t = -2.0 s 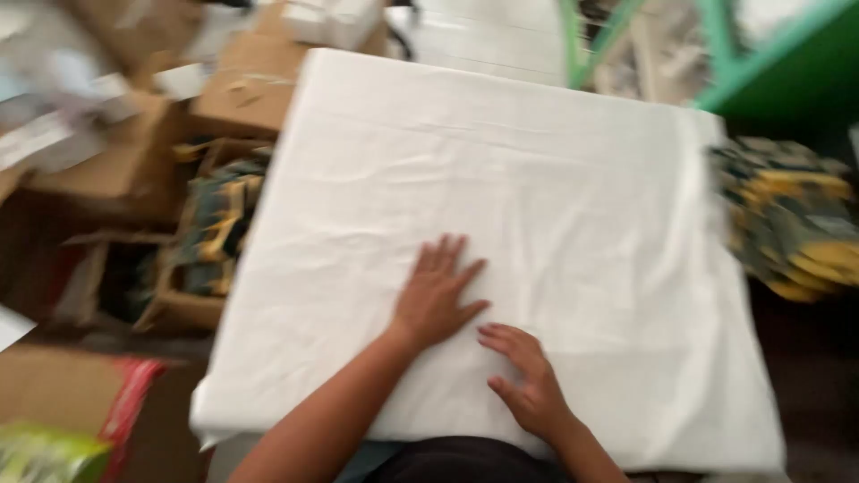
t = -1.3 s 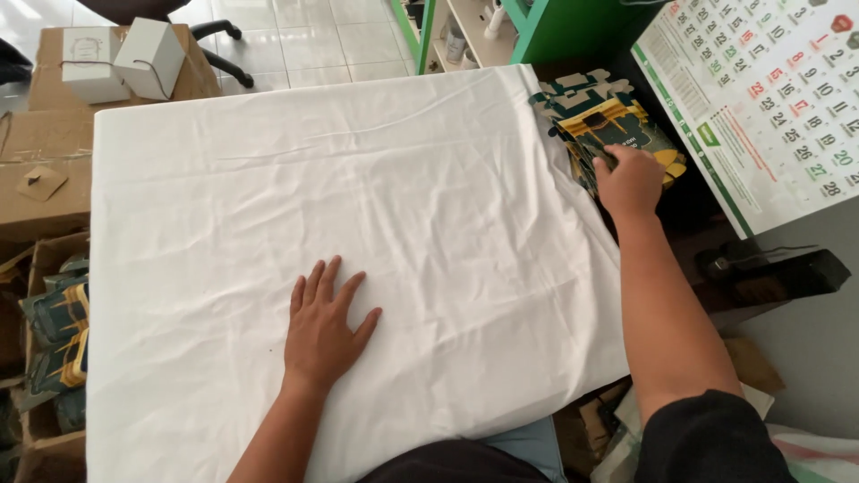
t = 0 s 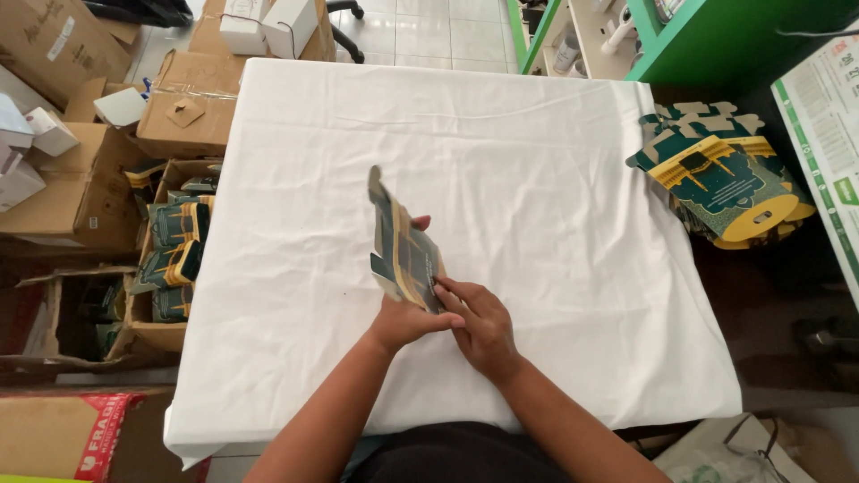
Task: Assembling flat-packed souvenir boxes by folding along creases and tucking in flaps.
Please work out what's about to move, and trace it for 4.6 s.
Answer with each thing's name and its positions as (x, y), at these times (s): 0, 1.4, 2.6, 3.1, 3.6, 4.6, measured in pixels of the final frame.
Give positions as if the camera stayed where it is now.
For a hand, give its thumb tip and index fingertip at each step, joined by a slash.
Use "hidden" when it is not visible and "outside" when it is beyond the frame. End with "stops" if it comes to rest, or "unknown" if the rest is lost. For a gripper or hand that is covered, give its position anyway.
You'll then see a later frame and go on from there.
green and yellow souvenir box: (407, 255) (460, 258) (474, 326) (466, 328) (491, 308) (495, 335)
left hand: (473, 317)/(419, 216) (473, 278)/(481, 257) (466, 340)/(447, 322) (479, 328)/(456, 283) (485, 292)/(439, 262) (500, 343)/(464, 297)
right hand: (444, 312)/(434, 287) (476, 263)/(476, 264) (482, 329)/(492, 314) (485, 331)/(483, 316) (476, 316)/(482, 306) (520, 361)/(508, 343)

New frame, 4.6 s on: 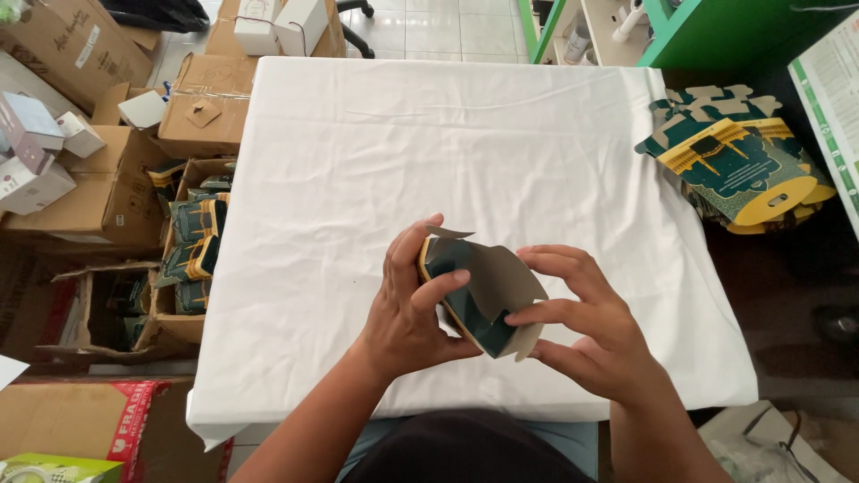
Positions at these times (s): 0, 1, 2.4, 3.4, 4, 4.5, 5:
green and yellow souvenir box: (481, 295) (482, 291) (476, 291) (490, 295) (498, 309) (499, 306) (493, 299)
left hand: (503, 324)/(463, 276) (479, 322)/(482, 304) (491, 318)/(456, 247) (470, 319)/(478, 285) (485, 335)/(461, 310) (482, 327)/(486, 295) (475, 317)/(478, 287)
right hand: (520, 340)/(509, 322) (512, 308)/(513, 299) (489, 334)/(494, 269) (514, 330)/(485, 305) (505, 303)/(504, 304) (505, 311)/(501, 310) (509, 314)/(502, 317)

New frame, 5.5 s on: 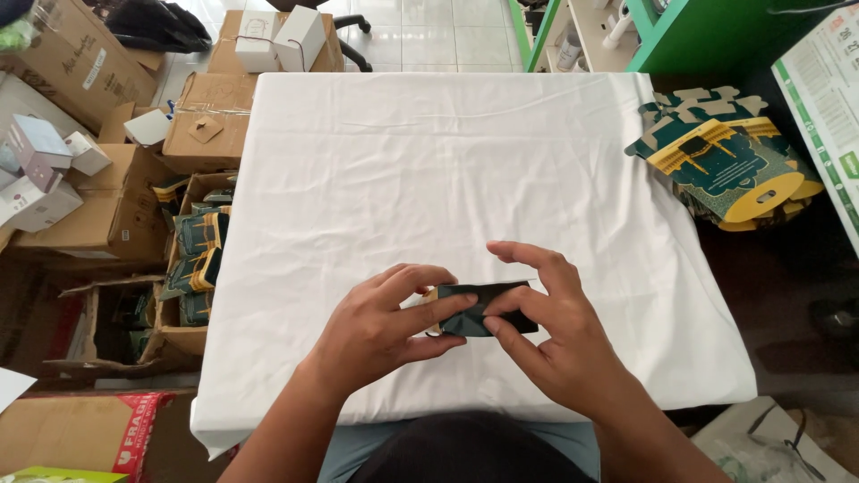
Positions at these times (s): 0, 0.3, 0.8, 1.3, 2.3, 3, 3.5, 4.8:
green and yellow souvenir box: (483, 309) (488, 322) (476, 300) (463, 275) (477, 295) (479, 280) (475, 277) (493, 253)
left hand: (465, 328)/(467, 300) (464, 346)/(463, 312) (430, 313)/(438, 287) (504, 360)/(416, 219) (490, 340)/(467, 281) (479, 316)/(471, 276) (487, 305)/(474, 280) (450, 290)/(447, 251)
right hand: (493, 318)/(489, 324) (484, 354)/(491, 311) (501, 335)/(507, 292) (475, 351)/(497, 301) (492, 303)/(483, 260) (507, 277)/(517, 251) (508, 263)/(503, 250) (541, 281)/(536, 254)

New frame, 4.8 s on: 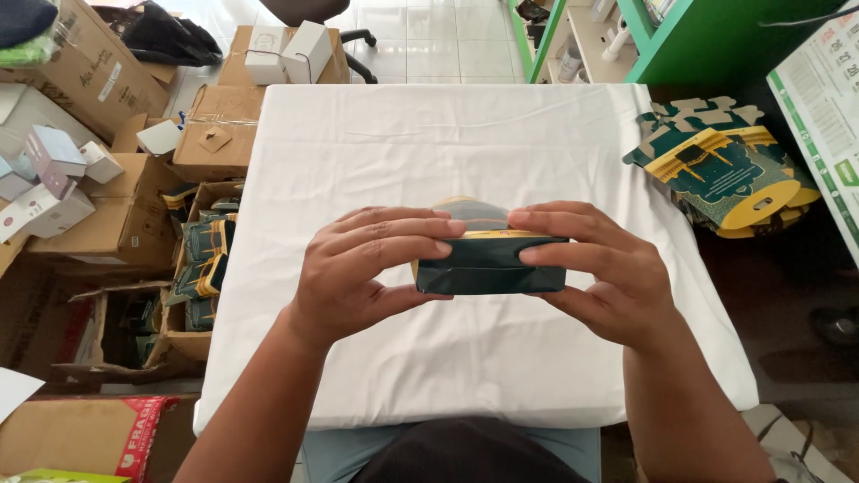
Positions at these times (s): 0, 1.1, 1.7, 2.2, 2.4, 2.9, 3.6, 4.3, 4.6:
green and yellow souvenir box: (486, 255) (515, 255) (484, 211) (448, 260) (454, 258) (447, 258) (448, 258) (451, 259) (457, 258)
left hand: (443, 289)/(441, 252) (466, 286)/(466, 269) (414, 269)/(386, 224) (444, 283)/(415, 245) (464, 295)/(423, 235) (458, 288)/(420, 242) (458, 289)/(422, 244) (443, 280)/(445, 256) (439, 268)/(442, 234)
right hand: (533, 282)/(528, 256) (571, 283)/(563, 276) (513, 234)/(565, 173) (463, 276)/(514, 207) (453, 292)/(476, 242) (464, 262)/(484, 260) (457, 299)/(472, 264) (475, 251)/(485, 258) (484, 249)/(479, 229)

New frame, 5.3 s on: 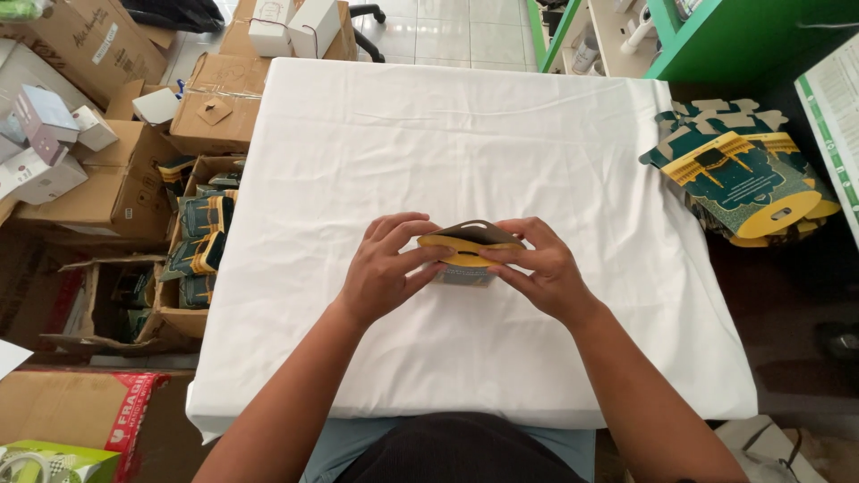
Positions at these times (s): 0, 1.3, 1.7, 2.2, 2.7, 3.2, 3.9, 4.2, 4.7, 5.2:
green and yellow souvenir box: (467, 252) (468, 248) (475, 247) (479, 254) (472, 258) (484, 258) (483, 255) (485, 253) (487, 257) (477, 257)
left hand: (446, 262)/(449, 254) (436, 258)/(438, 251) (441, 257)/(442, 199) (456, 266)/(465, 251) (450, 264)/(463, 263) (455, 267)/(442, 263) (433, 217)/(435, 226) (478, 249)/(452, 239) (487, 279)/(453, 254) (484, 272)/(454, 257)
right hand: (489, 268)/(482, 255) (476, 253)/(482, 258) (516, 246)/(518, 223) (502, 267)/(503, 262) (473, 241)/(479, 240) (524, 246)/(525, 246) (539, 248)/(534, 254) (540, 246)/(533, 253) (497, 263)/(506, 257) (479, 251)/(495, 255)

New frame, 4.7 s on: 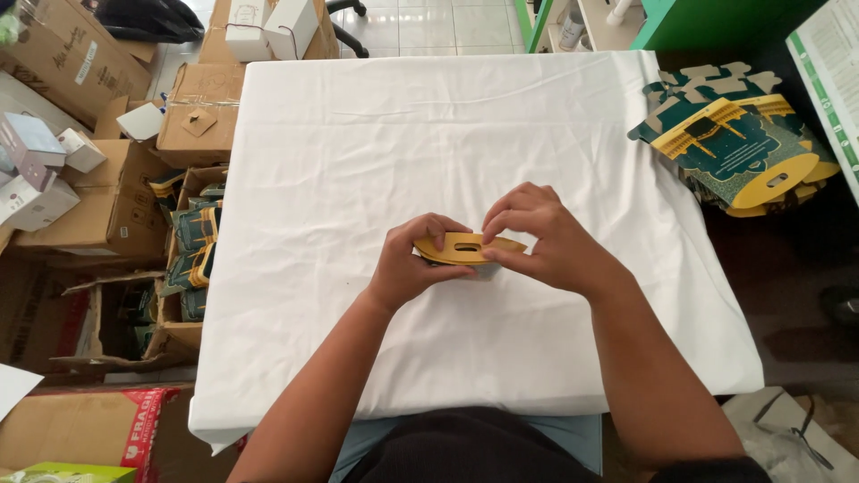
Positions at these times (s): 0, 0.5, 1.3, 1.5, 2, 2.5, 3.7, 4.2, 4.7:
green and yellow souvenir box: (466, 254) (458, 253) (459, 268) (459, 277) (476, 264) (488, 184) (175, 230) (186, 217) (186, 217)
left hand: (473, 273)/(436, 251) (470, 266)/(438, 253) (460, 243)/(413, 229) (405, 182)/(416, 212) (397, 174)/(423, 199) (394, 178)/(371, 149) (167, 233)/(146, 260) (436, 267)/(421, 224) (442, 271)/(428, 234)
right hand: (480, 257)/(489, 250) (464, 246)/(480, 248) (515, 181)/(483, 188) (517, 206)/(500, 198) (533, 175)/(518, 183) (491, 243)/(526, 189) (446, 359)/(439, 316) (441, 357)/(445, 304) (702, 182)/(721, 157)

